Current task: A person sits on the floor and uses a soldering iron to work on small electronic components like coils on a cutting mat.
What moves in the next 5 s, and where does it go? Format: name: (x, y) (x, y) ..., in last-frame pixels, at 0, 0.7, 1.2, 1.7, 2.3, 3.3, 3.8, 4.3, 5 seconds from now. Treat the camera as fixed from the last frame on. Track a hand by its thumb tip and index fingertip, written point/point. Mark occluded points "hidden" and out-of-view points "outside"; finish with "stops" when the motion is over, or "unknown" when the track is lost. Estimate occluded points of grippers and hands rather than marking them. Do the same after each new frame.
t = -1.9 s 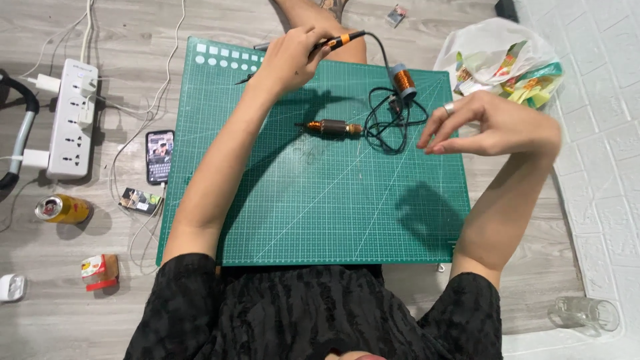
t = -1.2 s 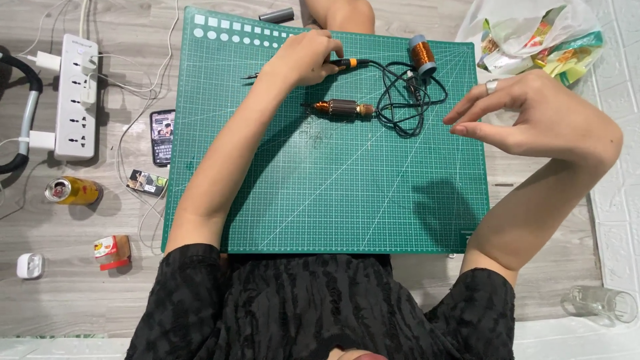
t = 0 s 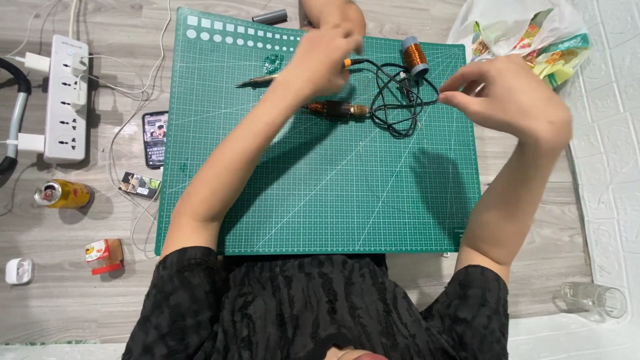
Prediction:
black and orange soldering iron: (300, 73) (315, 15) (289, 10) (296, 43) (301, 69) (299, 63) stops
motor armature with copper windings: (336, 109) (336, 109) (336, 109) (336, 109) (336, 109) (274, 85) (225, 67) (296, 103) (301, 108)
left hand: (335, 66)/(353, 53) (344, 16)/(342, 8) (304, 13)/(296, 14) (308, 8)/(304, 16) (321, 65)/(322, 57) (263, 83)/(285, 86) (215, 61)/(230, 72) (289, 98)/(299, 114) (321, 118)/(308, 124)
right hand: (449, 97)/(450, 89) (424, 74)/(419, 68) (421, 106)/(398, 91) (410, 120)/(403, 122) (401, 140)/(404, 129) (488, 59)/(484, 48) unknown

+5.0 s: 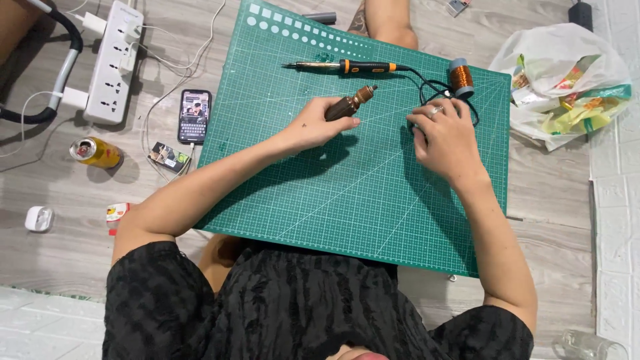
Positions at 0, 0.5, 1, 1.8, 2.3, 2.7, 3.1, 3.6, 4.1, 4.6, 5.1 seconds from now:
motor armature with copper windings: (343, 107) (352, 119) (356, 119) (350, 112) (361, 132) (356, 125) (350, 108) (352, 110) (365, 132) (355, 114) (364, 130)
left hand: (357, 121)/(344, 125) (360, 136)/(355, 135) (366, 135)/(358, 133) (363, 127)/(359, 125) (375, 154)/(368, 140) (372, 143)/(365, 137) (370, 122)/(357, 120) (382, 139)/(370, 114) (386, 154)/(379, 141) (379, 122)/(374, 123) (391, 159)/(388, 137)
right hand: (416, 128)/(410, 118) (408, 132)/(398, 127) (409, 131)/(405, 130) (436, 109)/(431, 108) (377, 141)/(381, 151) (445, 114)/(441, 115) (437, 149)/(434, 149) (422, 134)/(417, 142) (388, 141)/(387, 146) (418, 125)/(412, 129) (395, 134)/(395, 141)

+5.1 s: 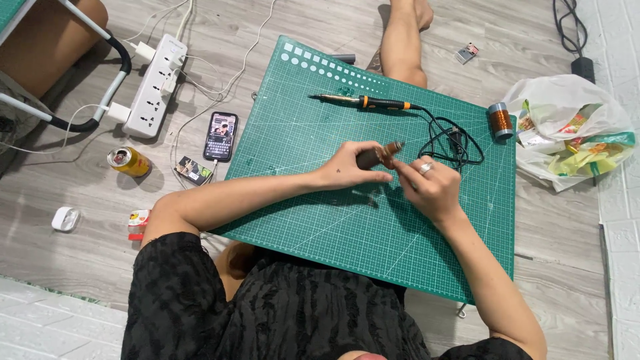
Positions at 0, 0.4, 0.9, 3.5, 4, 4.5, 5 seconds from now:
motor armature with copper windings: (371, 157) (365, 149) (348, 130) (242, 73) (365, 162) (355, 151) (286, 97)
left hand: (396, 184)/(393, 165) (391, 164)/(388, 148) (369, 135)/(359, 127) (265, 81)/(255, 64) (392, 196)/(382, 166) (381, 171)/(371, 159) (315, 116)/(303, 90)
right hand: (399, 162)/(399, 168) (406, 160)/(407, 162) (460, 141)/(460, 144) (610, 166)/(590, 178) (419, 166)/(414, 177) (399, 162)/(397, 172) (486, 101)/(485, 100)

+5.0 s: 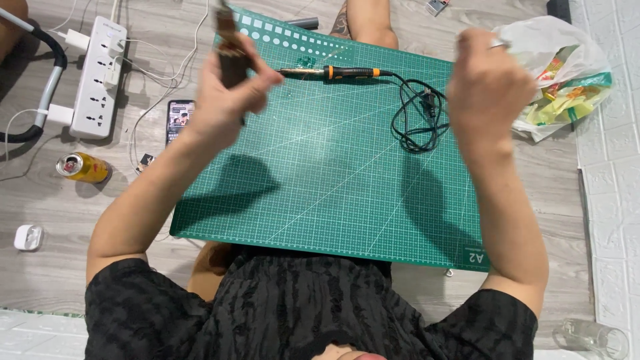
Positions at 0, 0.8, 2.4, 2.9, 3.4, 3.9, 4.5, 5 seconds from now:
motor armature with copper windings: (233, 62) (68, 26) (341, 133) (335, 125) (333, 116) (339, 140) (338, 134) (335, 142)
left hand: (271, 83)/(252, 51) (89, 6)/(68, 4) (355, 158)/(348, 143) (353, 156)/(337, 131) (352, 114)/(336, 123) (357, 138)/(342, 130) (358, 129)/(343, 121) (338, 126)/(343, 117)

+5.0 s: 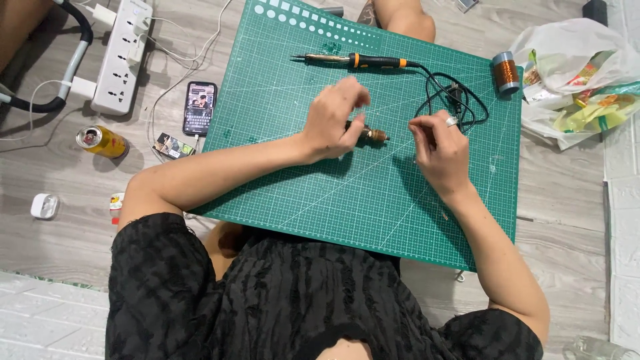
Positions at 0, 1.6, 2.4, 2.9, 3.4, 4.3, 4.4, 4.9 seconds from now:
motor armature with copper windings: (356, 131) (357, 99) (357, 76) (350, 84) (340, 93) (363, 141) stops
left hand: (361, 115)/(366, 106) (364, 136)/(370, 134) (353, 86)/(356, 73) outside/(241, 5) (363, 70)/(364, 89) (365, 145)/(372, 138) (367, 146)/(373, 141) (376, 152)/(374, 147)
right hand: (411, 121)/(412, 121) (417, 126)/(411, 126) (608, 165)/(611, 140) unknown

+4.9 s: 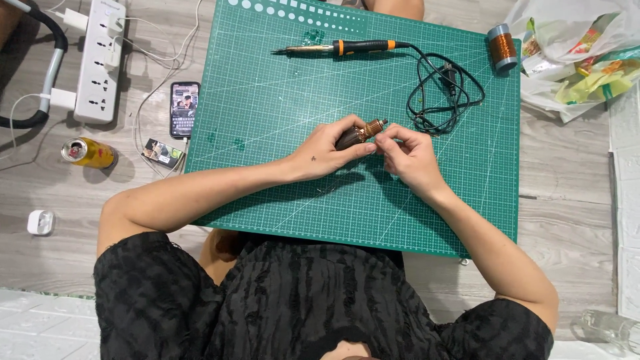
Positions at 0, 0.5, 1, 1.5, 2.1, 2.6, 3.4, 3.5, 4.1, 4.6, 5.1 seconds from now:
motor armature with copper windings: (353, 136) (355, 138) (354, 137) (333, 107) (352, 140) (354, 138) (354, 138) (355, 138) (353, 136) (351, 142) (348, 141)
left hand: (371, 146)/(369, 140) (376, 141)/(368, 144) (367, 166)/(368, 140) (344, 113)/(348, 105) (363, 155)/(364, 139) (367, 146)/(366, 136) (370, 140)/(365, 138) (370, 140)/(366, 139) (367, 138)/(364, 139) (364, 142)/(363, 145) (362, 143)/(362, 144)
right hand: (381, 136)/(377, 148) (374, 147)/(374, 148) (388, 148)/(387, 149) (392, 142)/(387, 142) (383, 141)/(378, 146) (383, 140)/(377, 142) (383, 137)/(380, 145) (382, 137)/(380, 145) (379, 141)/(376, 146) (374, 149)/(371, 152) (374, 153)/(373, 144)

